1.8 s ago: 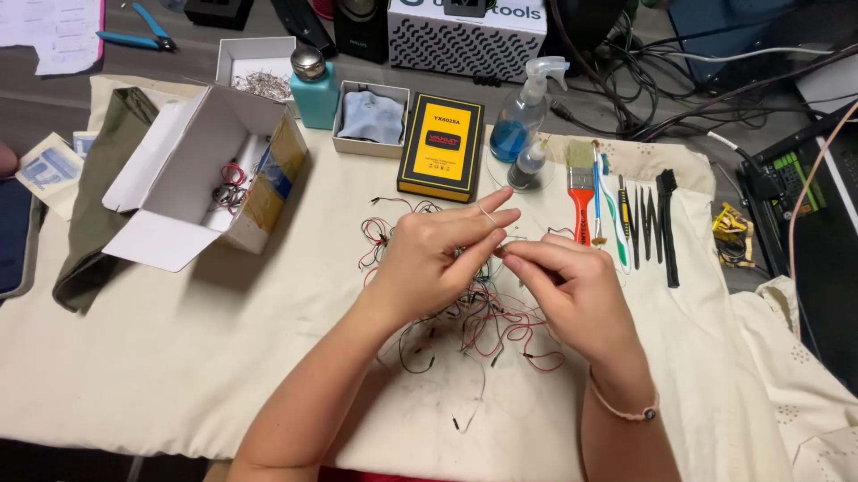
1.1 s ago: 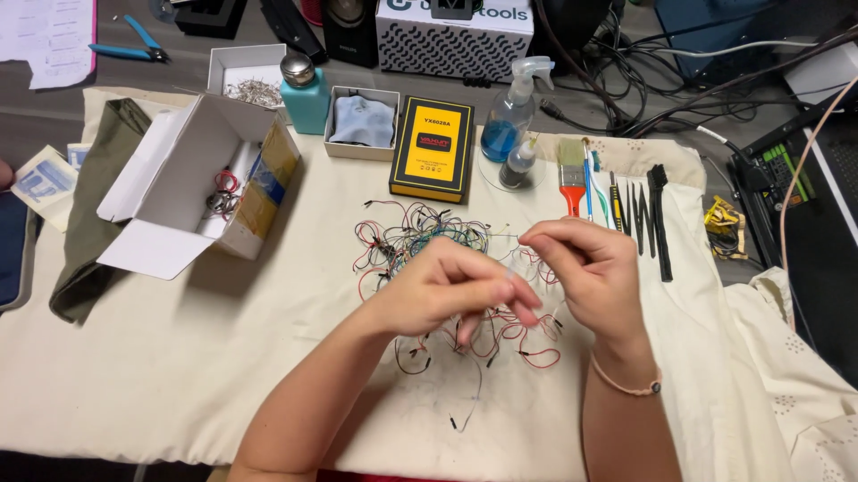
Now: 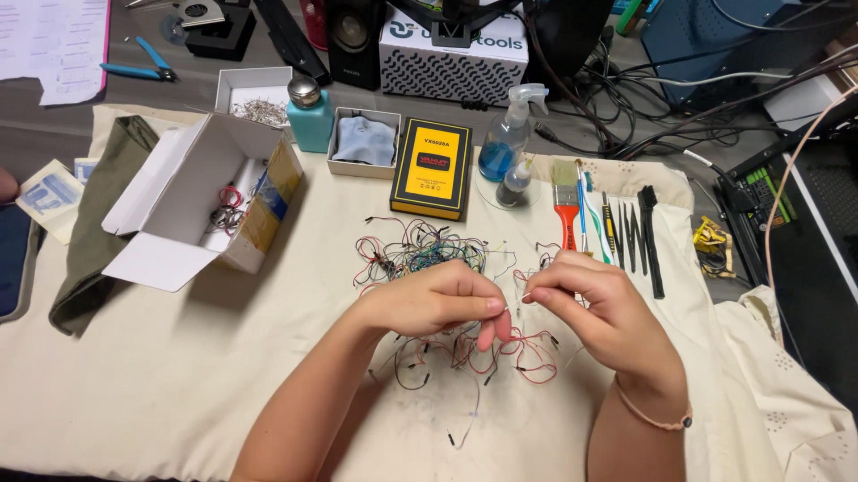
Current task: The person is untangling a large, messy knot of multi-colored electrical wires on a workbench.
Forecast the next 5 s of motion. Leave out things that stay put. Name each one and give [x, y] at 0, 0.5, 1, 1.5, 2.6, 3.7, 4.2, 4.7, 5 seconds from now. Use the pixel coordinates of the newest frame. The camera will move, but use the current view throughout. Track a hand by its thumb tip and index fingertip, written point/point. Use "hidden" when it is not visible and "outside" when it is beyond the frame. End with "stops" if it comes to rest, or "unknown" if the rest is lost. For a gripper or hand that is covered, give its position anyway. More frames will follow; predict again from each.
white and pale blue wire: [511, 305] [483, 248] [502, 255] [510, 276] [483, 252] [499, 283] [460, 203] [495, 304] [456, 254]
tangle of multi-colored wires: [437, 274] [437, 274] [437, 274] [437, 274] [437, 274] [437, 274] [452, 285] [445, 269] [448, 306]
left hand: [502, 307]/[507, 339] [488, 262]/[509, 245] [500, 261]/[497, 275] [509, 286]/[503, 315] [482, 262]/[497, 272] [495, 288]/[507, 315] [452, 231]/[482, 185] [491, 309]/[484, 337] [455, 257]/[483, 279]
right hand: [536, 287]/[518, 294] [465, 265]/[449, 290] [507, 279]/[490, 284] [521, 259]/[509, 261] [526, 245]/[509, 261] [506, 260]/[500, 289] [475, 283]/[494, 307] [524, 275]/[511, 291] [487, 263]/[490, 293]

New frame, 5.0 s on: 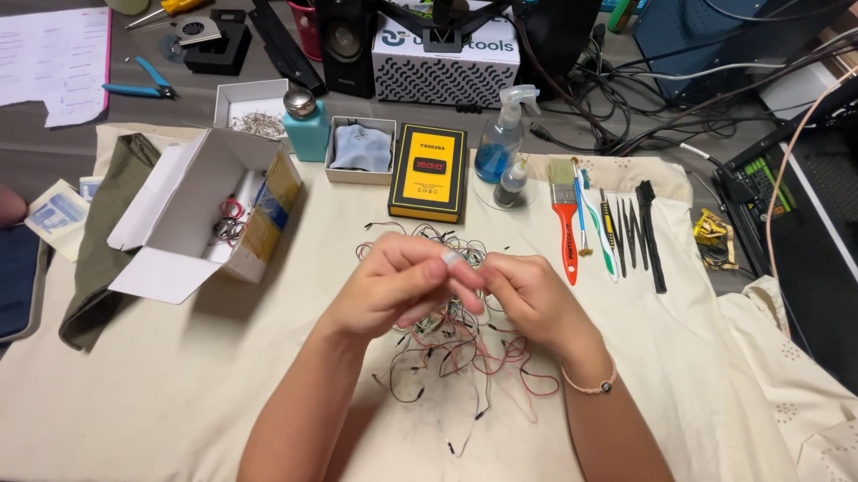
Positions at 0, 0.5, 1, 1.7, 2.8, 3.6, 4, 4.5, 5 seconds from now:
white and pale blue wire: [450, 258] [428, 193] [476, 236] [424, 199] [390, 196] [472, 257] [441, 221] [474, 239] [488, 270]
tangle of multi-colored wires: [445, 311] [438, 282] [450, 293] [439, 283] [438, 284] [443, 291] stops
left hand: [447, 262]/[476, 283] [434, 204]/[439, 216] [474, 245]/[467, 247] [441, 211]/[451, 184] [358, 187]/[393, 204] [468, 254]/[469, 281] [440, 227]/[448, 254] [467, 233]/[484, 263] [487, 267]/[487, 305]
right hand: [482, 265]/[487, 295] [503, 274]/[521, 302] [576, 249]/[564, 264] [474, 262]/[456, 270] [472, 276]/[485, 306] [617, 244]/[578, 235] [555, 243]/[544, 185] [500, 253]/[480, 252] [511, 265]/[495, 267]

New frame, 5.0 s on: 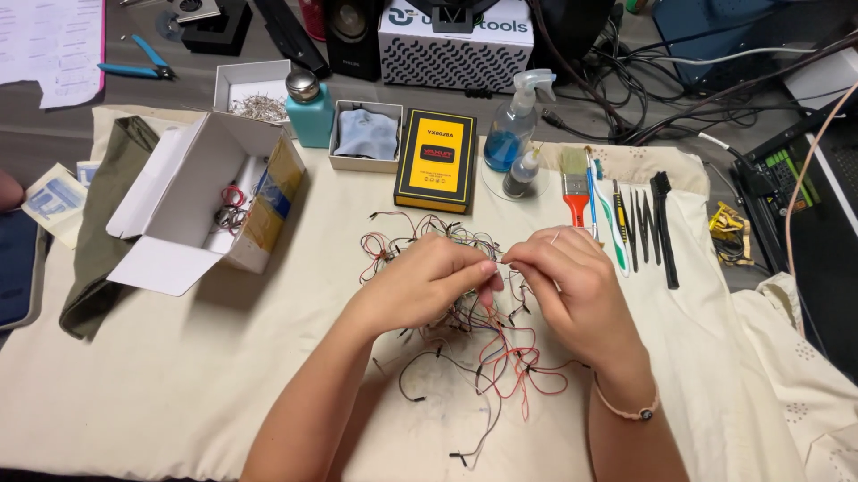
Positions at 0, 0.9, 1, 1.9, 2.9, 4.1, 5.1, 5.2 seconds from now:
white and pale blue wire: [496, 265] [483, 227] [492, 242] [484, 317] [493, 307] hidden [558, 395] [563, 391]
left hand: [495, 262]/[495, 301] [488, 237]/[471, 262] [492, 249]/[469, 275] [476, 314]/[495, 346] [504, 278]/[475, 327] [489, 331]/[506, 347] [560, 387]/[558, 400] [565, 394]/[563, 401]
right hand: [521, 260]/[504, 262] [503, 265]/[489, 262] [511, 259]/[499, 257] [493, 309]/[491, 305] [490, 309]/[497, 297] [474, 328]/[505, 323] [553, 336]/[565, 374] [566, 336]/[567, 379]

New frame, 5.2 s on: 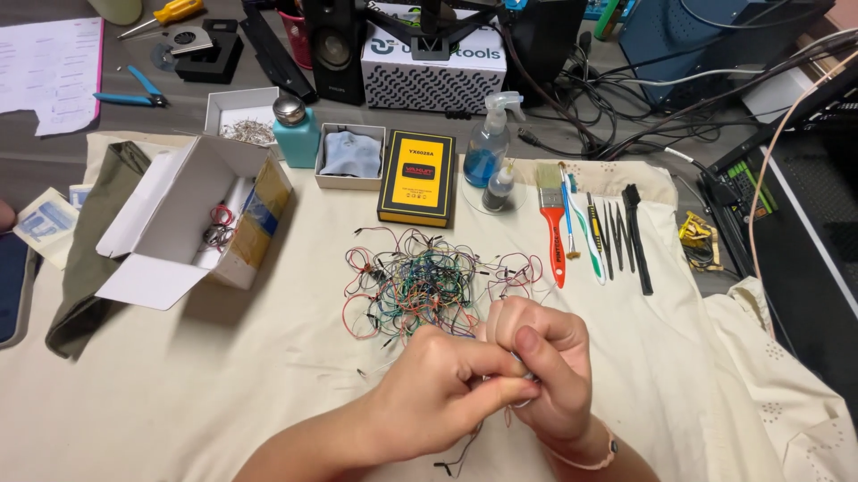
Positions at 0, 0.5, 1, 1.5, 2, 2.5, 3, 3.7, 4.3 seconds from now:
white and pale blue wire: [526, 384] [473, 312] [474, 348] [472, 366] [465, 353] [472, 303] [465, 292] [466, 275] [457, 278]
left hand: [529, 387]/[528, 396] [464, 315]/[466, 341] [468, 347]/[476, 370] [469, 373]/[474, 386] [477, 319]/[450, 288] [476, 323]/[479, 269] [463, 295]/[468, 288] [462, 280]/[467, 271] [456, 287]/[460, 279]
right hand: [524, 330]/[529, 372] [484, 331]/[484, 306] [481, 344]/[479, 335] [473, 376]/[477, 359] [473, 328]/[485, 325] [480, 295]/[489, 291] [475, 293]/[475, 281] [469, 287]/[473, 263] [474, 286]/[456, 276]

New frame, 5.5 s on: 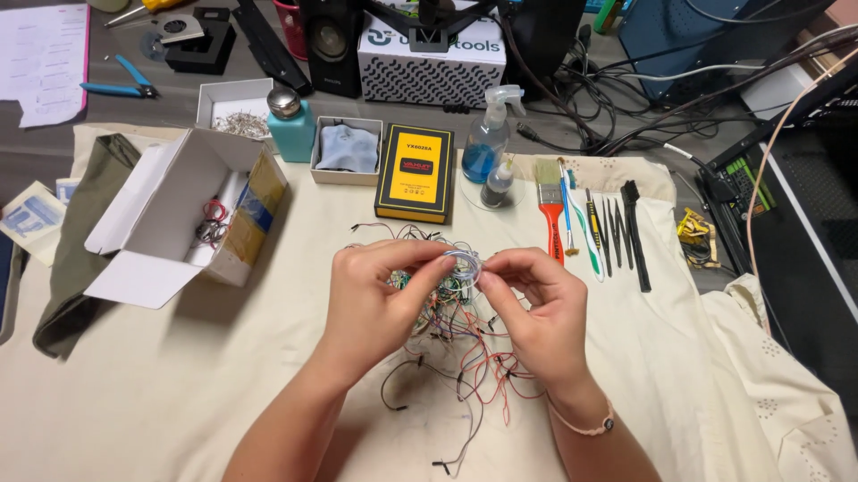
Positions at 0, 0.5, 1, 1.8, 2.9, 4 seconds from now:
white and pale blue wire: [463, 265] [456, 255] [458, 254] [459, 259] [477, 281] [488, 288]
left hand: [445, 259]/[455, 252] [438, 252]/[448, 247] [440, 250]/[450, 246] [441, 259]/[451, 257] [465, 268]/[473, 266] [479, 282]/[484, 277]
right hand: [483, 277]/[485, 267] [479, 281]/[471, 267] [466, 278]/[471, 270] [479, 274]/[471, 269] [495, 266]/[502, 260] [504, 263]/[521, 264]

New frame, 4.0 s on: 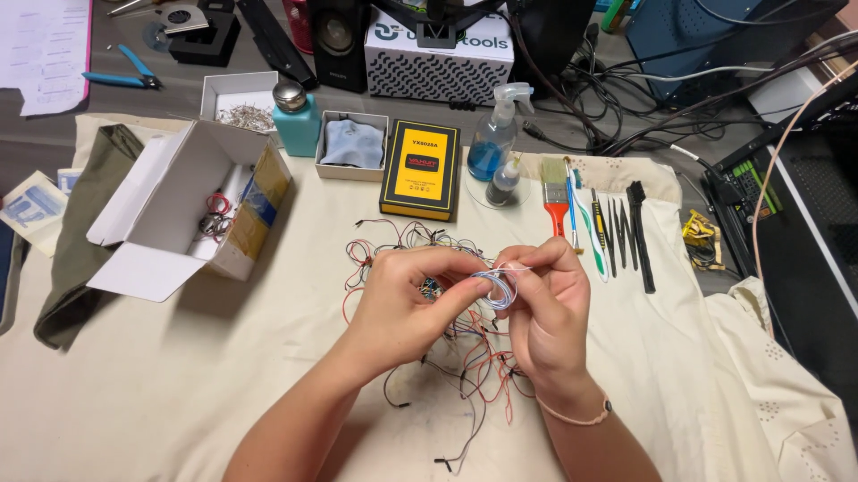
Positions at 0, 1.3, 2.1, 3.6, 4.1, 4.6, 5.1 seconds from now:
white and pale blue wire: [496, 288] [493, 261] [464, 250] [490, 247] [486, 239] [502, 248] [489, 239]
left hand: [489, 281]/[493, 276] [479, 264]/[485, 261] [456, 237]/[459, 232] [479, 241]/[486, 237] [472, 245]/[477, 245] [490, 247]/[491, 243] [470, 242]/[473, 239]
right hand: [512, 263]/[528, 264] [496, 263]/[495, 242] [476, 261]/[480, 258] [501, 254]/[506, 217] [480, 250]/[486, 247] [530, 237]/[536, 234] [505, 247]/[504, 233]

